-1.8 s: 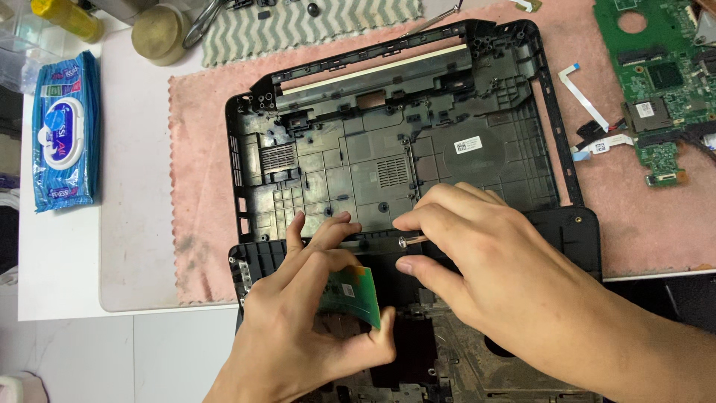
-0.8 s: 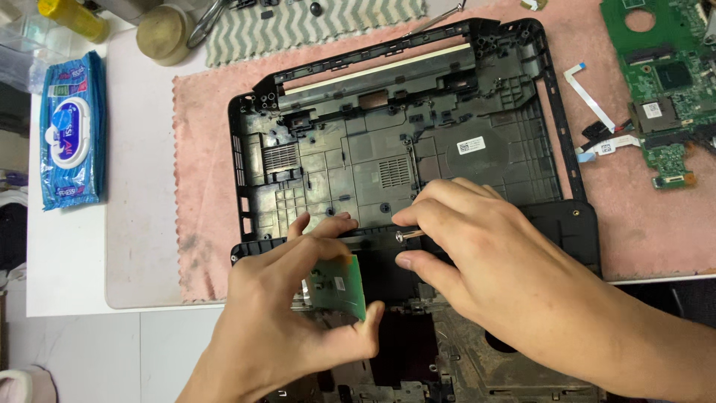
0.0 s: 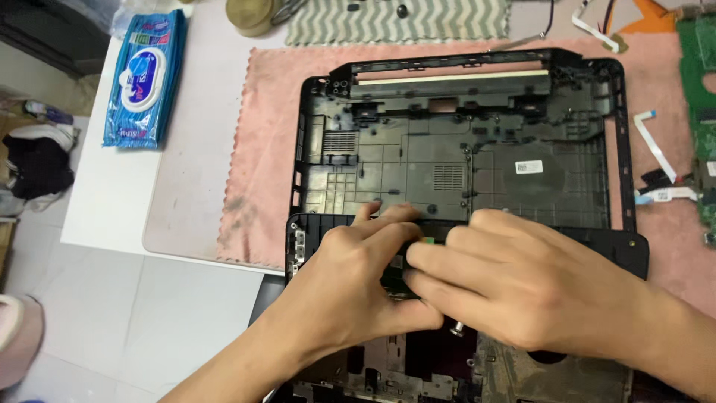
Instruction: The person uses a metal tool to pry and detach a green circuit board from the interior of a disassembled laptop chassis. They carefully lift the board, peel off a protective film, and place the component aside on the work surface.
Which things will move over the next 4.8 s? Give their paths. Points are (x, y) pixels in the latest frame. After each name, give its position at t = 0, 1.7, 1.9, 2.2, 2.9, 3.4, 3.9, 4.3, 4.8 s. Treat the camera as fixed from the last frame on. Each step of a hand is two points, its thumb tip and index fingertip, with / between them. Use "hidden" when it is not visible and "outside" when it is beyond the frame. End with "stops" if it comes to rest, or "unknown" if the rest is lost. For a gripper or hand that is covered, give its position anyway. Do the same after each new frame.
small green circuit board: (409, 263) (613, 155) (532, 198) (528, 166) (463, 217) (459, 219) (444, 236) (440, 226) (434, 212)
thin metal screwdriver: (460, 325) hidden hidden (686, 221) (641, 273) (619, 282) (563, 285) (541, 258) (538, 252)
left hand: (441, 300)/(418, 242) (382, 280)/(358, 253) (385, 272)/(376, 252) (335, 209)/(360, 186) (412, 237)/(410, 173) (435, 239)/(435, 189) (419, 214)/(468, 217) (440, 265)/(465, 202) (431, 247)/(447, 185)
right hand: (433, 282)/(434, 276) (555, 244)/(566, 219) (648, 247)/(586, 190) (563, 171)/(569, 145) (507, 224)/(502, 180) (502, 256)/(480, 292) (493, 228)/(502, 196) (479, 222)/(480, 213) (496, 223)/(492, 232)

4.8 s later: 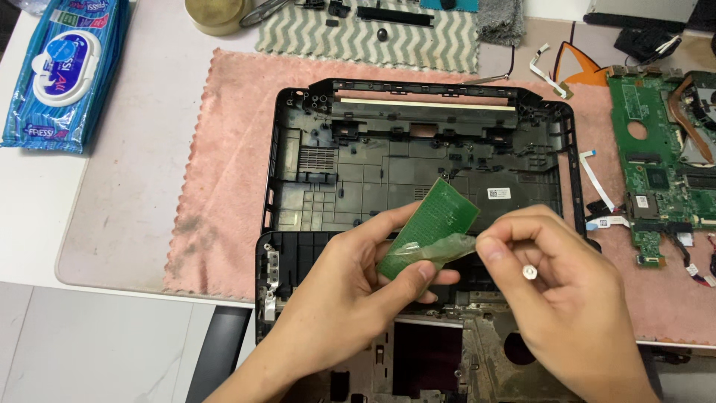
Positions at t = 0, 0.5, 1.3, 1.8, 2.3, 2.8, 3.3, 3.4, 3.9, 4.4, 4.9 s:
small green circuit board: (430, 232) (440, 239) (437, 241) (429, 232) (432, 244) (439, 217) (433, 219) (435, 215) (433, 237) (438, 227) (432, 240)
thin metal screwdriver: (530, 272) (518, 273) (517, 287) (577, 280) (575, 310) (550, 320) (513, 294) (509, 290) (494, 286) (521, 278) (520, 290)
left hand: (434, 269)/(443, 204) (438, 276)/(453, 212) (441, 285)/(457, 220) (425, 260)/(444, 241) (437, 266)/(426, 219) (432, 253)/(439, 230) (422, 253)/(438, 237) (432, 260)/(440, 231) (428, 249)/(441, 237) (429, 251)/(434, 204) (436, 255)/(444, 214)
right hand: (489, 244)/(485, 252) (492, 237)/(491, 244) (489, 240)/(487, 244) (519, 233)/(502, 232) (492, 262)/(497, 252) (481, 260)/(473, 227) (458, 246)/(461, 222) (455, 248)/(458, 225) (452, 253)/(457, 262) (466, 240)/(460, 239) (455, 245)/(457, 252)

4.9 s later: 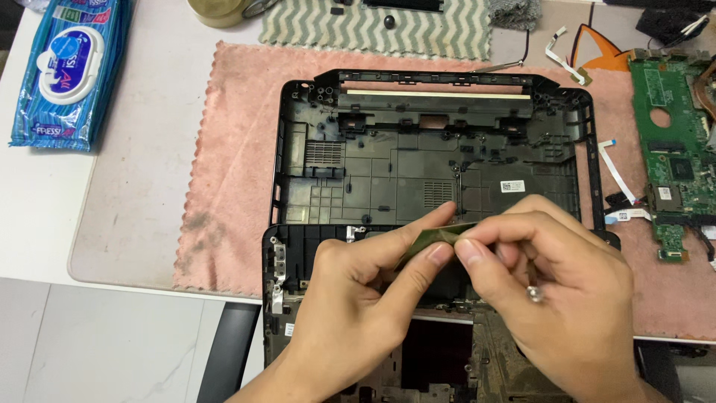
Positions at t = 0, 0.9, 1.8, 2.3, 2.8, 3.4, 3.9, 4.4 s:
small green circuit board: (441, 237) (438, 240) (443, 232) (448, 239) (447, 239) (475, 207) (471, 167) (463, 169)
thin metal screwdriver: (534, 289) (505, 283) (624, 254) (599, 274) (602, 266) (636, 240) (554, 138) (481, 244)
left hand: (445, 254)/(453, 210) (444, 256)/(465, 229) (409, 223)/(432, 206) (418, 226)/(430, 203) (415, 226)/(430, 194) (386, 212)/(414, 174) (173, 195)/(193, 204) (272, 188)/(262, 158)
right hand: (465, 242)/(467, 249) (468, 227)/(473, 237) (546, 214)/(583, 224) (532, 242)/(498, 245) (532, 242)/(496, 239) (550, 211)/(539, 207) (515, 140)/(515, 142) (467, 249)/(456, 234)

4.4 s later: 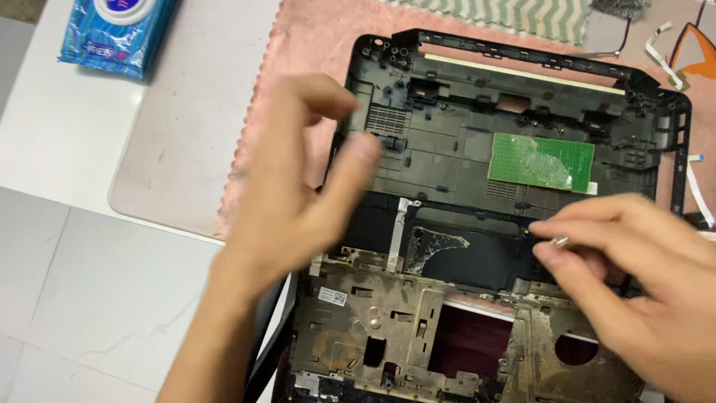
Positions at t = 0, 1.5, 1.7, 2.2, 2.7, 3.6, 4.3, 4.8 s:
thin metal screwdriver: (564, 243) hidden (606, 289) (471, 275) (447, 280) (451, 304) (444, 293) (456, 299)
left hand: (369, 139)/(355, 105) (370, 193)/(366, 179) (365, 219)/(360, 211) (381, 238)/(382, 233) (380, 230)/(385, 221) stops

